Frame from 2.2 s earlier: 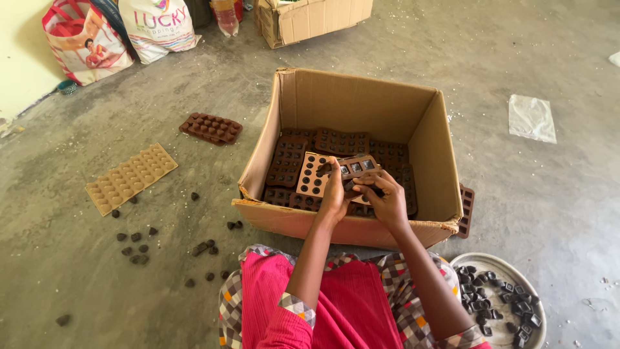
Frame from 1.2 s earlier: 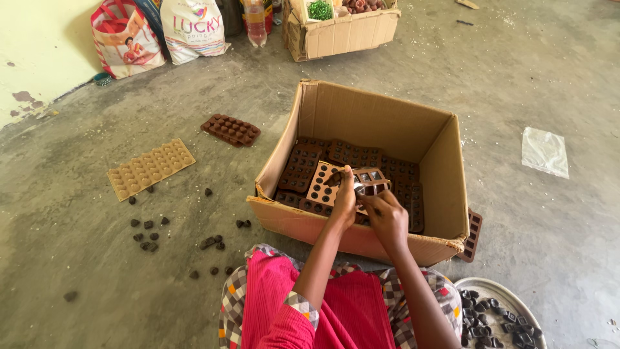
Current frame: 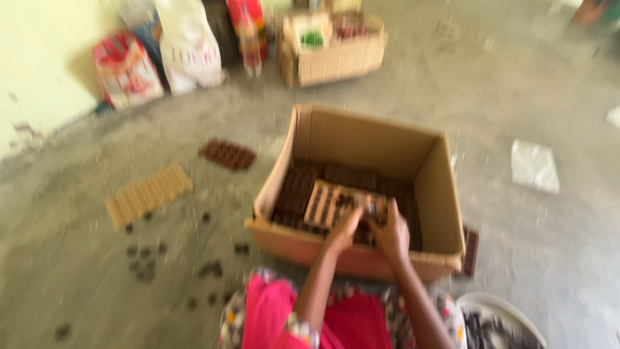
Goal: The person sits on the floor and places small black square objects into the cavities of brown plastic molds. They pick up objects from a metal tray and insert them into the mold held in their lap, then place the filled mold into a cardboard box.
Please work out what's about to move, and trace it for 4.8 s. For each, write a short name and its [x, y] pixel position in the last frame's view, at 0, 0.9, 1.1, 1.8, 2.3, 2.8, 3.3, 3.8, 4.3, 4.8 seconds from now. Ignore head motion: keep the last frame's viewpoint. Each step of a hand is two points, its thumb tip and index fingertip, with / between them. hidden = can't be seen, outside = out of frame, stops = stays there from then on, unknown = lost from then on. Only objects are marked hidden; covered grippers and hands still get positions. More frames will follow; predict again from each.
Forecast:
brown silicone mold with square cavities: [370, 207] [363, 205] stops
left hand: [368, 201]/[375, 210] [358, 204]/[358, 202] [365, 209]/[363, 206] [364, 206]/[366, 205] [361, 203]/[364, 202] stops
right hand: [366, 219]/[383, 205] [392, 205]/[393, 204] [396, 210]/[396, 199] [382, 208]/[381, 198] [367, 215]/[375, 207] [376, 214]/[372, 209] [390, 212]/[393, 198] [400, 201]/[399, 197] [387, 206]/[385, 199] [377, 213]/[383, 204]

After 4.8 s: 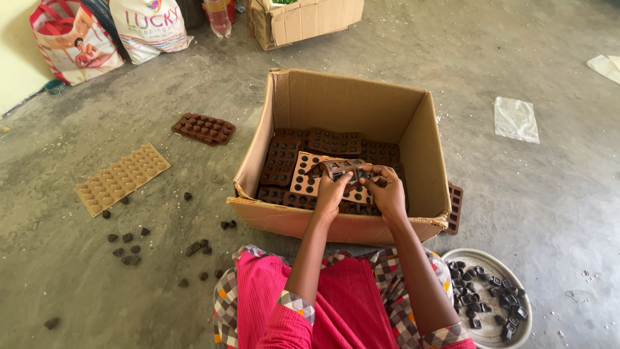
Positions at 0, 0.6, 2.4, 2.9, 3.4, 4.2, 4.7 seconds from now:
brown silicone mold with square cavities: [345, 171] [350, 169] [350, 153] [349, 141] [348, 162] [319, 210] [316, 230]
right hand: [363, 181]/[368, 171] [371, 174]/[374, 174] [362, 141]/[366, 141] [366, 140]/[369, 138] [343, 161]/[341, 155] [338, 197]/[337, 191] [336, 225]/[334, 216]

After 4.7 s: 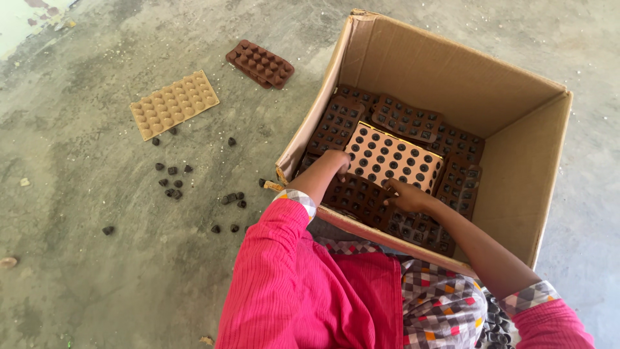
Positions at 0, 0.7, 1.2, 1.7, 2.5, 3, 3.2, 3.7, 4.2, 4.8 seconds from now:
brown silicone mold with square cavities: hidden hidden hidden [534, 231] [534, 231] [534, 231] [535, 235] [559, 244] [602, 250] [454, 231]
left hand: [346, 177]/[348, 171] [346, 161]/[349, 156] [378, 141]/[386, 125] outside outside [410, 194]/[394, 166] [406, 188]/[390, 168] [408, 191]/[391, 174] [454, 265]/[462, 203] [436, 219]/[439, 194]
right hand: [384, 201]/[385, 189] [398, 200]/[393, 186] [611, 254]/[600, 220] [560, 325]/[554, 318] [544, 267]/[535, 260] [483, 247]/[527, 232] [479, 251]/[501, 231] [576, 242]/[576, 245] [532, 280]/[546, 266] [462, 297]/[462, 276]

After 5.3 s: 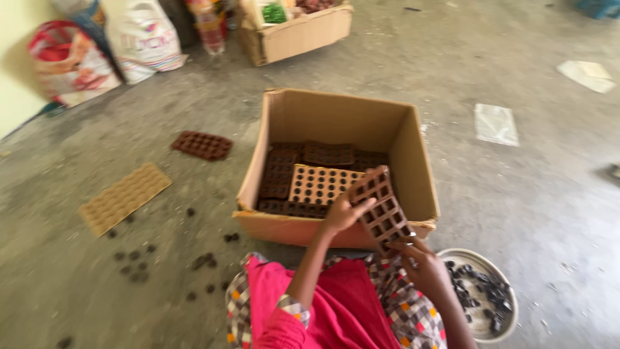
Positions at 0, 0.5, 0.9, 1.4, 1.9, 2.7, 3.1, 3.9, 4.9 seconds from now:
brown silicone mold with square cavities: [382, 210] [371, 213] [370, 205] [373, 209] stops
left hand: [374, 203]/[371, 177] [364, 203]/[362, 194] [362, 201]/[362, 194] [363, 202]/[362, 198] [363, 202]/[362, 198] [365, 202]/[363, 198] [364, 202]/[363, 200] [364, 203]/[363, 199] [360, 199]/[362, 193]
right hand: [402, 259]/[390, 245] [381, 263]/[374, 255] [468, 253]/[464, 245] [471, 302]/[471, 299] [455, 291]/[456, 284] [476, 281]/[471, 283] [452, 296]/[458, 298] [448, 286]/[453, 284] [478, 264]/[475, 257]

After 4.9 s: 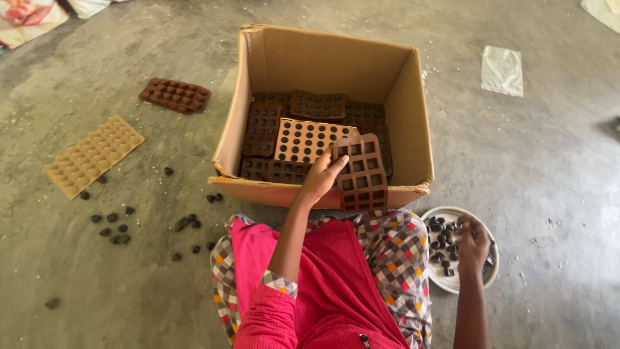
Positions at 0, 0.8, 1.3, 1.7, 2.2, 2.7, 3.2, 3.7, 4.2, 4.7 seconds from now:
left hand: [347, 157]/[349, 149] [338, 142]/[354, 143] [354, 148]/[354, 138] [351, 150]/[347, 142] [344, 146]/[347, 141] [344, 148]/[348, 146] [351, 150]/[354, 147] [359, 162]/[355, 145] [357, 157]/[352, 144] [356, 157]/[351, 142]
right hand: [465, 221]/[463, 214] [352, 152]/[352, 146] [361, 149]/[359, 143] [376, 153]/[377, 137] [377, 157]/[391, 146] [367, 154]/[378, 143] [366, 152]/[368, 145] [359, 153]/[369, 150] [379, 155]/[386, 139] [378, 149]/[379, 141]

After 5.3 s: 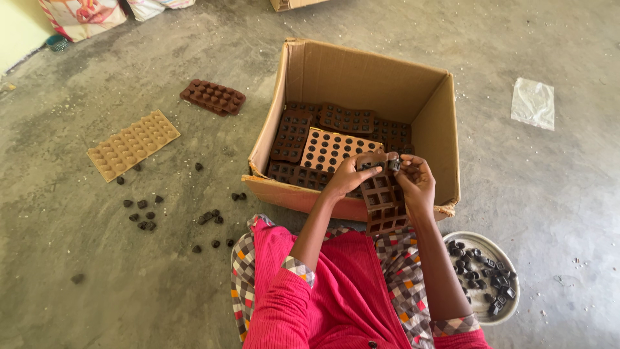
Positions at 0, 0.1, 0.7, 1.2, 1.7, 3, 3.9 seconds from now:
small black square piece: [393, 165] [393, 164] [383, 158] hidden hidden [385, 166] [382, 166]
left hand: [381, 171]/[377, 158] [381, 171]/[377, 159] [377, 167]/[374, 156] [383, 174]/[381, 167] [377, 172]/[372, 161] [368, 172]/[363, 165] [364, 171]/[359, 165]
right hand: [396, 171]/[402, 158] [398, 170]/[403, 158] [391, 172]/[391, 167] [393, 173]/[397, 160] [395, 168]/[398, 156] [491, 267]/[489, 257] [480, 282]/[476, 276]

